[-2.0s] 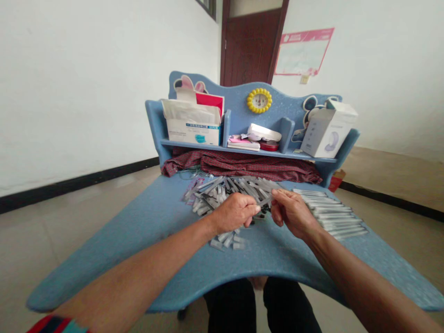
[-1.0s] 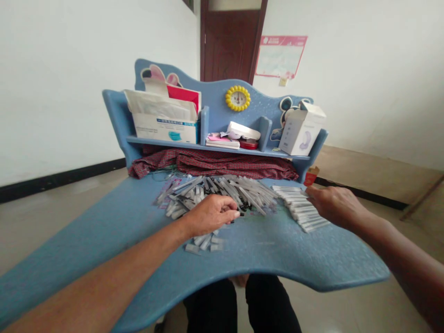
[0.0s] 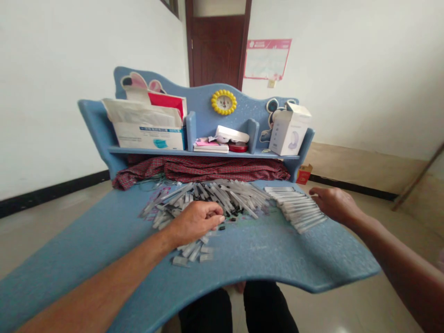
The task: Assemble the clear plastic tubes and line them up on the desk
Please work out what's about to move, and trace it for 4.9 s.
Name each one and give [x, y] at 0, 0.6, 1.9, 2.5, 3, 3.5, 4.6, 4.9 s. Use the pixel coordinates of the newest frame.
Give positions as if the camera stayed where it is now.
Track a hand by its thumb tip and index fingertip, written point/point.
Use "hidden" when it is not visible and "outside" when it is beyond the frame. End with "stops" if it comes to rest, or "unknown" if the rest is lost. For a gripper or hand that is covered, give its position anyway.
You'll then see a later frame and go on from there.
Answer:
left hand: [225, 219]/[223, 223] [218, 206]/[217, 211] [177, 263]/[175, 253] [180, 281]/[181, 273] [194, 287]/[194, 265] [210, 262]/[211, 252] [216, 257]/[218, 260] [215, 258]/[215, 258]
right hand: [313, 196]/[310, 196] [304, 206]/[287, 197] [302, 207]/[294, 200] [300, 209]/[295, 202] [301, 213]/[294, 209] unknown

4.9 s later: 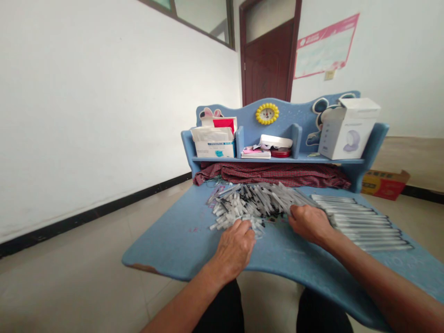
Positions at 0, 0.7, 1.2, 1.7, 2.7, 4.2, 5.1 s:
clear plastic pen tube: hidden [245, 227] [237, 223] [220, 217] [219, 221] [223, 222] [219, 221]
thin black ink refill: hidden hidden hidden hidden [258, 234] [238, 228] hidden
left hand: [253, 240]/[253, 241] [249, 233]/[251, 234] [242, 225]/[243, 228] [230, 219]/[229, 220] [221, 221]/[221, 222] [228, 222]/[225, 222] [225, 222]/[224, 221]
right hand: [292, 214]/[294, 219] [259, 246]/[261, 249] [256, 233]/[258, 239] [269, 215]/[274, 217] [286, 251]/[308, 269] [245, 225]/[254, 234] [283, 215]/[279, 210]

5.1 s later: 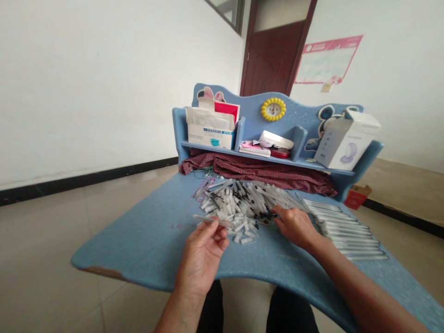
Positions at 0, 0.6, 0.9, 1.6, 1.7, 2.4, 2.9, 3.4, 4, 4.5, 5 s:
small black pen tip: hidden hidden hidden hidden hidden hidden hidden [258, 224] [252, 239] [261, 234] [245, 244]
right hand: [278, 219]/[274, 213] [276, 220]/[272, 216] [274, 221]/[271, 219] [273, 221]/[270, 221] [273, 222]/[271, 223] [264, 227]/[260, 226] [263, 229]/[260, 224] [260, 227]/[258, 228] [251, 239]/[251, 240] [261, 235]/[262, 232] [245, 249]/[254, 243]

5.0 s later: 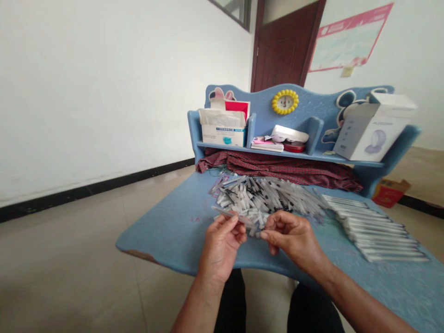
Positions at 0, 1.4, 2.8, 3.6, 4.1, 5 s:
left hand: [241, 218]/[237, 216] [247, 222]/[245, 222] stops
right hand: [259, 238]/[267, 233] [258, 237]/[265, 243] [262, 234]/[264, 244] [261, 236]/[264, 240] [262, 236]/[264, 245] [260, 238]/[267, 246]

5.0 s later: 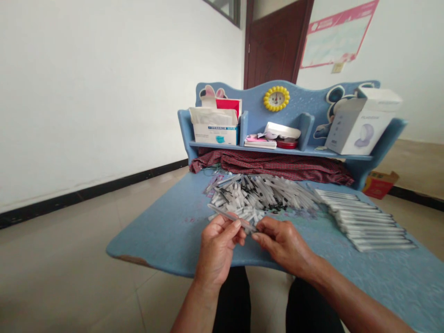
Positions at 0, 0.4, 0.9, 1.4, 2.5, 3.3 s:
clear plastic pen tube: [234, 219] [234, 219] [259, 201] [285, 195] [276, 211] [268, 224]
clear plastic pen cap: hidden hidden hidden hidden [247, 220] [245, 230]
left hand: [240, 221]/[237, 219] [243, 223]/[239, 220] [266, 219]/[262, 212] [259, 235]/[262, 234] [250, 222]/[250, 218] [245, 230]/[247, 233]
right hand: [254, 236]/[261, 244] [255, 230]/[260, 244] [288, 202]/[286, 209] [312, 188]/[314, 200] [301, 197]/[307, 213] [288, 214]/[300, 228]

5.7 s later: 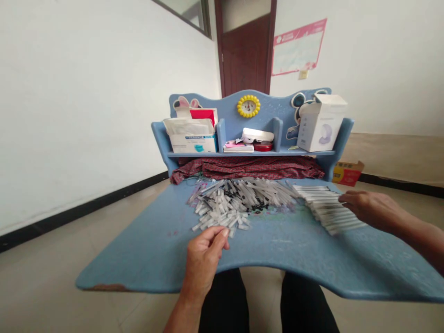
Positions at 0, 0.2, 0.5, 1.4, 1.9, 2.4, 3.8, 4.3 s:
clear plastic pen tube: hidden hidden hidden [222, 225] [218, 230] [209, 233] stops
thin black ink refill: hidden hidden hidden hidden hidden hidden [242, 226] [258, 216]
left hand: [228, 231]/[229, 235] [226, 231]/[229, 234] [224, 231]/[227, 234] [224, 229]/[220, 223] [222, 229]/[223, 230] [216, 228]/[216, 225] [220, 234]/[220, 231] [219, 232]/[219, 230]

